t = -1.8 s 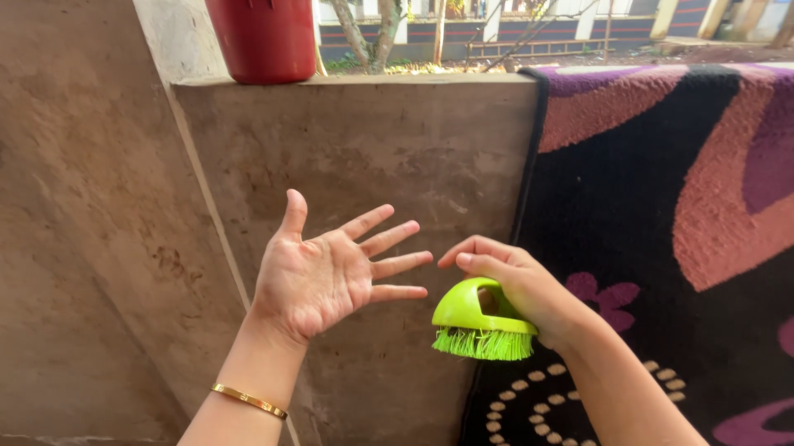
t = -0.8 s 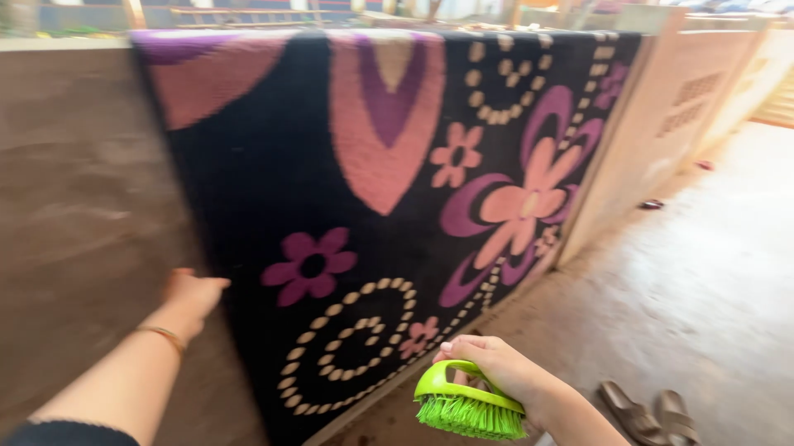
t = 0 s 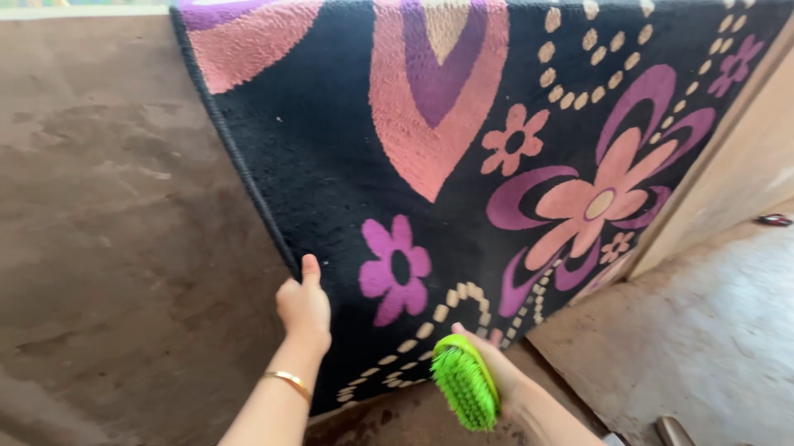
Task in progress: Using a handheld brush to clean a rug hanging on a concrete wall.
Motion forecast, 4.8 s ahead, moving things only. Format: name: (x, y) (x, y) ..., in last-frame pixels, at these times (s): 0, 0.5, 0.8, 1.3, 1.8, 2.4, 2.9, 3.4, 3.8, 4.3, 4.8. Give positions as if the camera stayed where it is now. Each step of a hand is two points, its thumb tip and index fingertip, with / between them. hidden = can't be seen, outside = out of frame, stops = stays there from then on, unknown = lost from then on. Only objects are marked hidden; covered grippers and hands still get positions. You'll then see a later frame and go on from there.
green scrub brush: (465, 382) (493, 317) (482, 279) (469, 250) (456, 230) (508, 222) (526, 257) (567, 222) (583, 219) (607, 215) (634, 227)
black rug with pink and purple flowers: (484, 186) (544, 206) (593, 233) (550, 205) (506, 170) (608, 119) (621, 106) (698, 82) (732, 75) (764, 60) (728, 77)
left hand: (311, 256)/(313, 284) (281, 232)/(292, 279) (266, 226)/(282, 275) (240, 238)/(257, 285) (249, 254)/(267, 294) (471, 197)/(481, 231) (458, 210)/(462, 222) (458, 195)/(461, 204) (513, 203)/(503, 241) (531, 184)/(540, 209) (536, 203)/(533, 211)
right hand: (460, 324)/(437, 354) (497, 278)/(472, 315) (468, 268)/(456, 284) (460, 229)/(446, 247) (447, 224)/(433, 240) (502, 210)/(489, 221) (532, 228)/(507, 247) (565, 208)/(558, 220) (583, 198)/(569, 212) (607, 191)/(588, 205) (650, 188)/(612, 219)

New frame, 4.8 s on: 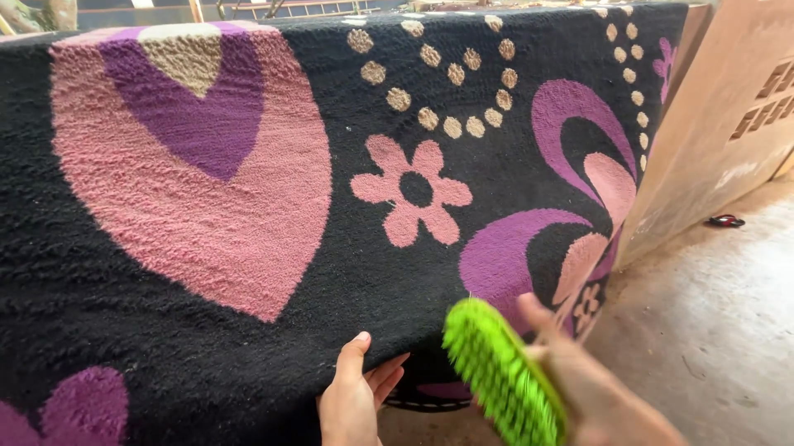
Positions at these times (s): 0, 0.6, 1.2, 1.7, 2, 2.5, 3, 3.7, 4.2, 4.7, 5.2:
green scrub brush: (502, 374) (410, 273) (418, 306) (396, 276) (421, 241) (467, 192) (499, 157) (311, 208) (308, 223) (353, 201) (385, 219)
black rug with pink and purple flowers: (391, 260) (385, 256) (392, 259) (381, 257) (376, 260) (401, 265) (411, 260) (413, 258) (420, 251) (421, 261) (412, 260)
right hand: (521, 308)/(474, 356) (413, 293)/(428, 247) (421, 320)/(439, 263) (400, 292)/(422, 245) (412, 258)/(431, 228) (440, 203)/(472, 200) (460, 159)/(498, 151) (328, 215)/(340, 178) (327, 232)/(327, 189) (357, 225)/(367, 195) (390, 235)/(413, 204)

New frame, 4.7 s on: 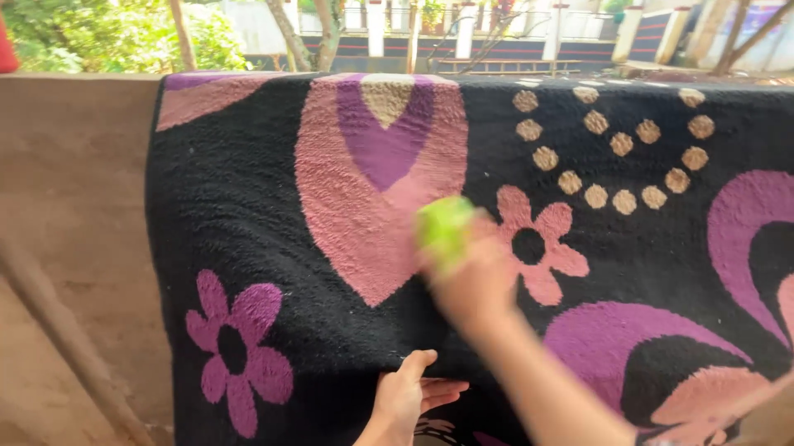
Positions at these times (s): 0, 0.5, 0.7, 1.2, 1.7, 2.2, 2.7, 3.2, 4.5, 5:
green scrub brush: (444, 232) (467, 254) (481, 275) (477, 284) (496, 301) (583, 300) (667, 290) (709, 289) (520, 232) (519, 171)
left hand: (427, 352)/(445, 360) (424, 354)/(441, 361) (427, 355)/(441, 361) (428, 360)/(444, 367) (433, 361)/(445, 368) (427, 367)/(434, 378) (431, 365)/(434, 375) (435, 360)/(440, 367) (427, 365)/(437, 376) (424, 364)/(442, 383)
right hand: (441, 252)/(457, 230) (466, 269)/(497, 248) (480, 302)/(497, 262) (480, 303)/(511, 267) (504, 317)/(519, 291) (581, 324)/(613, 312) (631, 296)/(691, 307) (672, 279)/(725, 293) (534, 239)/(563, 210) (541, 183)/(583, 159)

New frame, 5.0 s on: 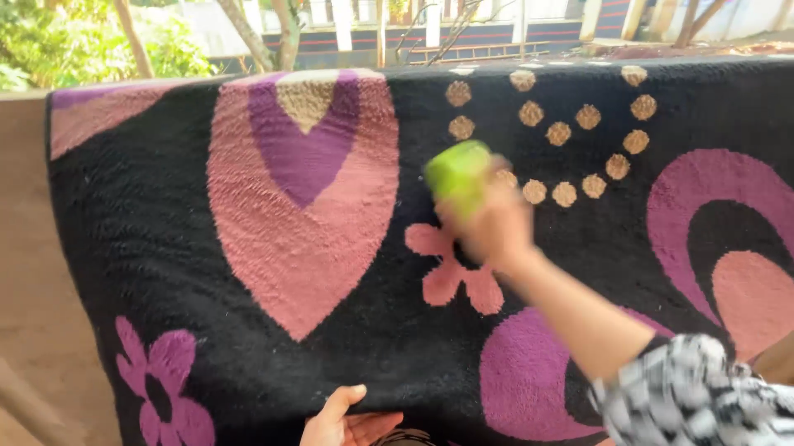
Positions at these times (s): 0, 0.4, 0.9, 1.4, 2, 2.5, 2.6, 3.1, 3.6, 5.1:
green scrub brush: (458, 176) (565, 155) (538, 130) (570, 187) (592, 164) (553, 165) (571, 145) (563, 116) (499, 97) (400, 175)
left hand: (361, 388)/(384, 405) (362, 386)/(374, 397) (363, 386)/(377, 385) (361, 385)/(379, 390) (363, 392)/(380, 395) (364, 387)/(380, 393) (364, 389)/(380, 394) (365, 394)/(385, 404) (365, 391)/(381, 394) (365, 387)/(384, 391)
right hand: (480, 188)/(524, 161) (529, 169)/(562, 166) (506, 147)/(541, 128) (536, 191)/(576, 184) (561, 167)/(602, 167) (526, 183)/(558, 158) (543, 150)/(586, 137) (524, 127)/(544, 112) (472, 116)/(504, 86) (410, 192)/(420, 145)

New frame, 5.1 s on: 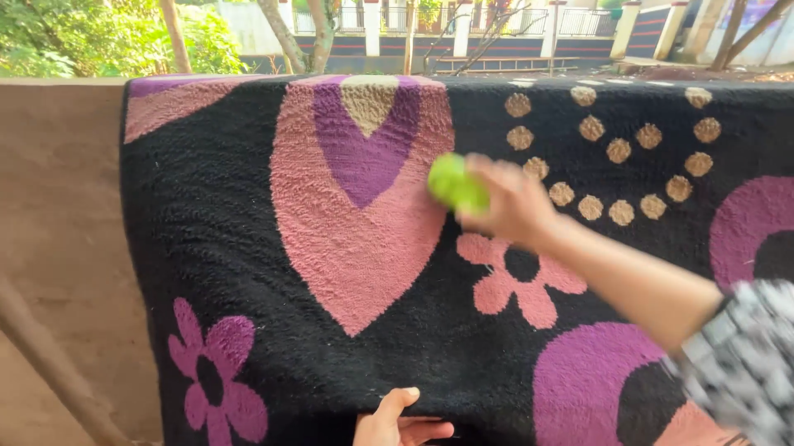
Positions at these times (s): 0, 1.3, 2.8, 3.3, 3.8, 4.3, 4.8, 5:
green scrub brush: (458, 185) (406, 289) (521, 284) (594, 356) (563, 370) (636, 352) (517, 253) (319, 306)
right hand: (468, 202)/(480, 156) (407, 321)/(430, 277) (489, 327)/(508, 287) (545, 370)/(571, 346) (538, 390)/(572, 374) (593, 351)/(636, 355) (481, 273)/(506, 267) (343, 317)/(367, 276)

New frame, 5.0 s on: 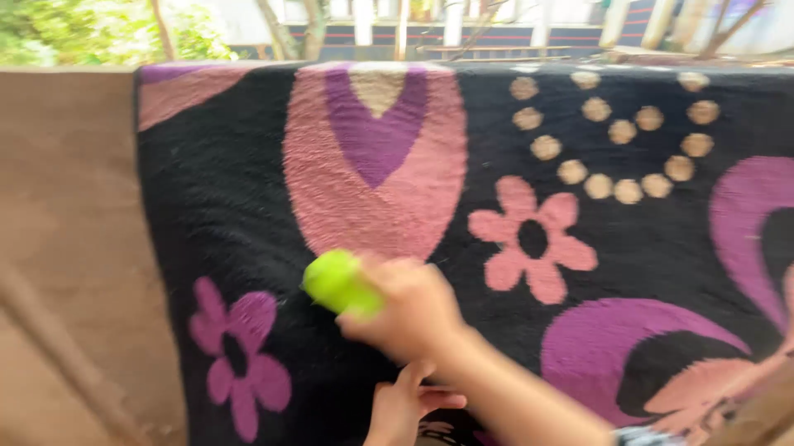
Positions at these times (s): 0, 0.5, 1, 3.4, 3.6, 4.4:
green scrub brush: (342, 284) (329, 278) (360, 271) (269, 204) (285, 271) (295, 255)
right hand: (366, 294)/(388, 255) (340, 292)/(351, 248) (374, 270)/(379, 218) (282, 225)/(293, 204) (321, 289)/(323, 271) (302, 287)/(319, 249)

